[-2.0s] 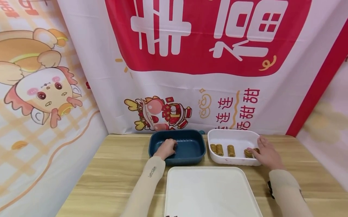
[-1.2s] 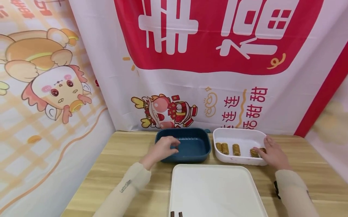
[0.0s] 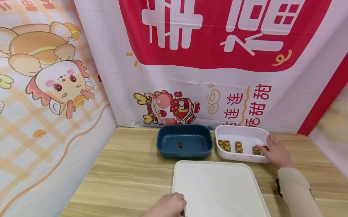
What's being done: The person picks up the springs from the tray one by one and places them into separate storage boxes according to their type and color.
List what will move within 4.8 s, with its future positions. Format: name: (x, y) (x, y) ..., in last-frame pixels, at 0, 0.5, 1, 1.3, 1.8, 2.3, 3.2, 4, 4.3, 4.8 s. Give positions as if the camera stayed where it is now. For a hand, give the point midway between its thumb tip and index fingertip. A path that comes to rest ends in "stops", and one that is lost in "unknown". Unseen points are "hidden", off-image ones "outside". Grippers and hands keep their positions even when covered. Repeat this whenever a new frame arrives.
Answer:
small brown spring: (183, 213) hidden hidden hidden (193, 193) (195, 180) (199, 170) (192, 163) (189, 161) (182, 152)
left hand: (180, 213) (178, 211) (178, 211) (180, 209) (193, 194) (195, 180) (197, 168) (191, 162) (187, 160) (181, 152)

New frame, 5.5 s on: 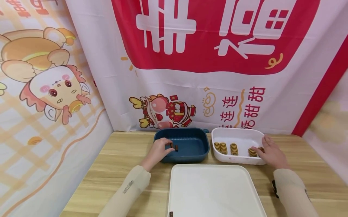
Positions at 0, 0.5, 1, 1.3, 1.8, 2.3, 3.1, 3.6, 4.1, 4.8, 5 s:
small brown spring: (171, 215) (171, 215) (171, 215) (171, 215) (171, 215) (171, 215) (171, 215) hidden hidden hidden outside
left hand: (171, 146) (171, 148) (171, 150) (172, 150) (170, 147) (174, 153) (168, 214) outside outside outside (170, 216)

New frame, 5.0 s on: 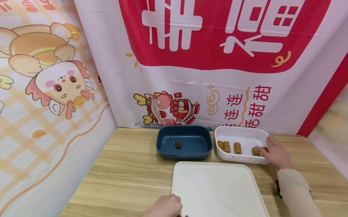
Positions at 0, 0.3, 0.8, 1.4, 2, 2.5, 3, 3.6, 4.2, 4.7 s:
small brown spring: (179, 215) (180, 215) (193, 199) (193, 174) (191, 166) (178, 150) (173, 145) stops
left hand: (172, 212) (175, 211) (193, 199) (191, 172) (188, 163) (176, 150) (171, 144) (173, 143) (173, 146) (174, 146)

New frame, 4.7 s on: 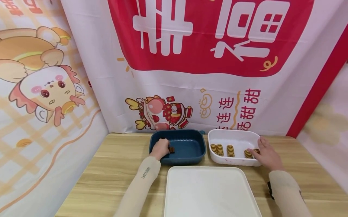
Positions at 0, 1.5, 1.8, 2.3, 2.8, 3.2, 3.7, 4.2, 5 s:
small brown spring: outside outside outside hidden hidden hidden outside (188, 210) (183, 188)
left hand: (167, 150) (185, 213) outside outside outside outside outside (186, 210) (181, 186)

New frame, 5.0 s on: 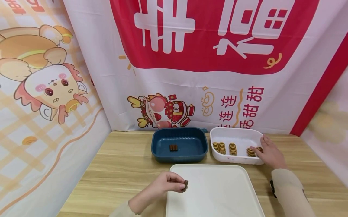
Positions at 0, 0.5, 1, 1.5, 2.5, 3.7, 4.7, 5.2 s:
small brown spring: (185, 186) (178, 171) (174, 164) (170, 155) (168, 143) (169, 147) stops
left hand: (183, 184) (176, 170) (171, 163) (167, 153) (168, 144) (165, 146) (176, 153) (181, 214)

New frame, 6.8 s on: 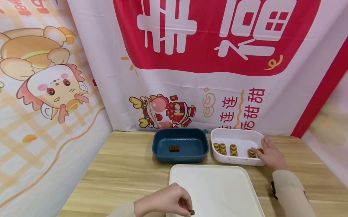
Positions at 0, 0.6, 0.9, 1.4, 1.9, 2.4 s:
small brown spring: (192, 212) (193, 191) (192, 185) (189, 172) (182, 158) (174, 146)
left hand: (189, 213) (192, 190) (190, 182) (186, 170) (179, 156) (171, 143)

